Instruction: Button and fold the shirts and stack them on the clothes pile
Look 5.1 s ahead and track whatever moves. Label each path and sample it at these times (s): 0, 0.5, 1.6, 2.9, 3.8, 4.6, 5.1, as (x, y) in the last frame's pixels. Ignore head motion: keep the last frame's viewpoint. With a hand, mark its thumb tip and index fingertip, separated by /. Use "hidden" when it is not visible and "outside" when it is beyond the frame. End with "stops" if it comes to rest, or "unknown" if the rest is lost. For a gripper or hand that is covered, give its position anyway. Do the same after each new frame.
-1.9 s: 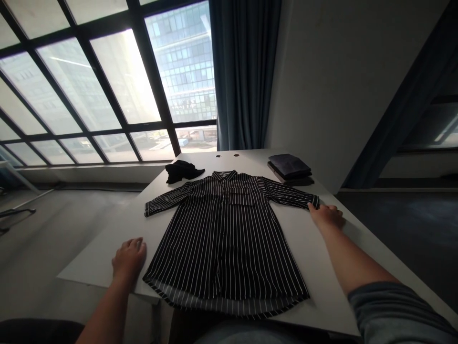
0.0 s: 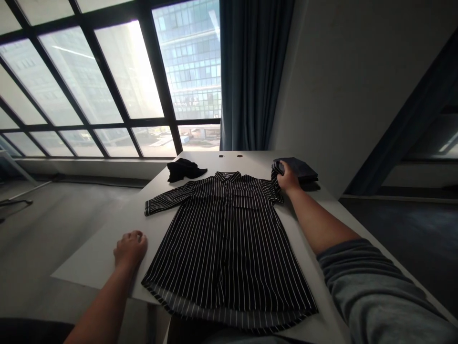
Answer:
left hand: (143, 236)/(141, 235) (143, 236)/(141, 235) (143, 236)/(142, 235) (156, 190)/(151, 186) (222, 197)/(226, 194) (234, 211)/(231, 203) (190, 256)/(197, 241)
right hand: (280, 174)/(281, 162) (244, 184)/(244, 178) (224, 206)/(225, 198) (357, 306)/(349, 286) (355, 302)/(349, 284) (356, 301)/(348, 282) (350, 302)/(343, 286)

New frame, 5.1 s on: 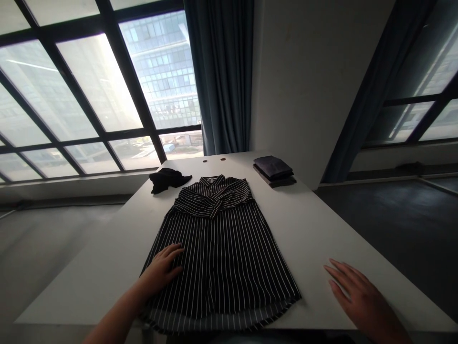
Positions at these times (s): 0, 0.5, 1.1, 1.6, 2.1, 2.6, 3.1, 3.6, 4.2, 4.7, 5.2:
black shirt with white stripes: (217, 246) (214, 243) (215, 247) (218, 244) (210, 252) (208, 247) (208, 246) (222, 243) (226, 246) stops
left hand: (179, 268)/(185, 251) (145, 302)/(149, 300) (143, 309)/(145, 311) (132, 301)/(126, 315) (136, 302)/(134, 304) (136, 306)/(135, 293) (135, 301)/(138, 301) (173, 284)/(178, 279) (207, 313)/(210, 310) (208, 295)/(209, 280) (212, 298)/(210, 269)
right hand: (329, 283)/(322, 269) (291, 286)/(282, 283) (303, 299)/(298, 300) (276, 276)/(274, 277) (189, 211)/(189, 212) (176, 212)/(173, 212) (177, 205)/(177, 208) (197, 196)/(197, 198) (213, 205)/(209, 206) (202, 211)/(202, 206) (200, 216)/(202, 207)

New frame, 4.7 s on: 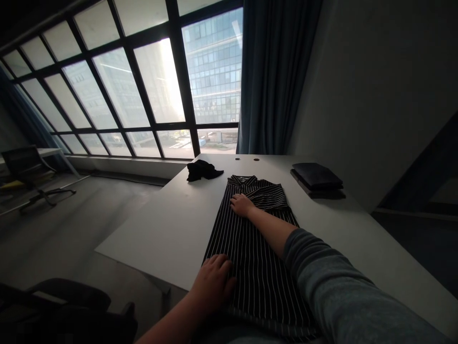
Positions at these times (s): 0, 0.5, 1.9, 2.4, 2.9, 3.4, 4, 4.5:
black shirt with white stripes: (252, 247) (250, 246) (261, 238) (247, 242) (242, 242) (243, 241) (242, 239) (245, 238)
left hand: (232, 281)/(233, 269) (234, 285)/(234, 260) (306, 309)/(310, 306) (282, 303)/(279, 298) (250, 313)/(247, 308) (255, 294)/(259, 266) (253, 301)/(259, 268) (233, 265)/(234, 246)

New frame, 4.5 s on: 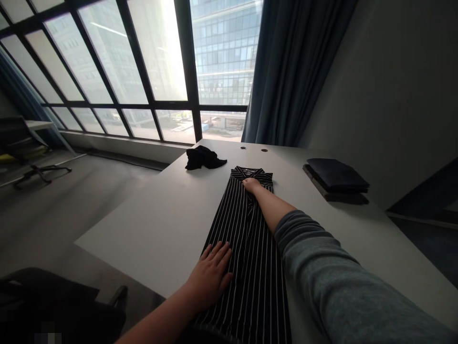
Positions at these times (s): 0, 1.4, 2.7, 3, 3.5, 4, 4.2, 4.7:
black shirt with white stripes: (247, 241) (252, 239) (251, 242) (248, 242) (244, 243) (244, 243) (244, 243) (246, 250)
left hand: (231, 275)/(234, 251) (229, 281)/(235, 251) (227, 281)/(235, 252) (226, 280)/(235, 251) (213, 282)/(227, 261) (184, 303)/(207, 295) (180, 299)/(208, 298) (184, 312)/(205, 308)
right hand: (242, 181)/(242, 184) (237, 175)/(235, 175) (264, 181)/(267, 178) (261, 181)/(263, 176) (272, 300)/(256, 274) outside/(260, 329) outside/(266, 333) outside

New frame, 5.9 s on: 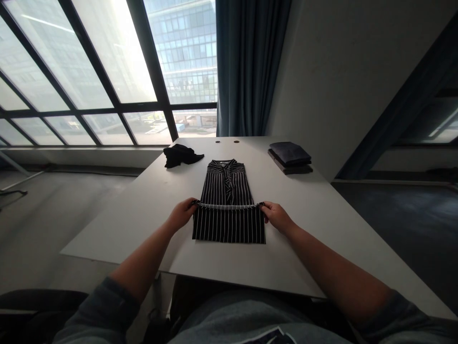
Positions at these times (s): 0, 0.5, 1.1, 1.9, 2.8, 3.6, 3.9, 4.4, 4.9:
black shirt with white stripes: (228, 203) (227, 198) (230, 195) (230, 195) (232, 207) (232, 201) (232, 198) (231, 190) (231, 184)
left hand: (197, 205)/(199, 206) (198, 202)/(199, 199) (220, 226)/(223, 209) (206, 192)/(207, 189) (215, 172)/(212, 166) (218, 169)/(218, 164) (217, 168)/(218, 164) (217, 165)/(217, 160) (217, 167)/(216, 159)
right hand: (258, 206)/(259, 212) (258, 204)/(256, 201) (237, 229)/(233, 212) (255, 195)/(253, 193) (246, 171)/(248, 167) unknown

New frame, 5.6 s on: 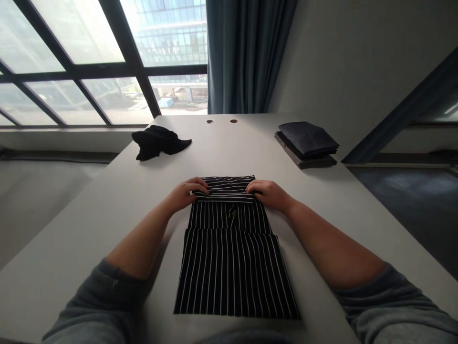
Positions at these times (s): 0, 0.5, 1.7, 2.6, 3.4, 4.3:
black shirt with white stripes: (232, 243) (232, 243) (231, 239) (231, 241) (233, 248) (234, 272)
left hand: (199, 196)/(210, 195) (209, 191)/(215, 186) unknown
right hand: (256, 194)/(246, 196) (246, 196)/(239, 184) (244, 206)/(250, 185) (247, 206)/(241, 190) (264, 228)/(253, 214) (301, 291)/(289, 296)

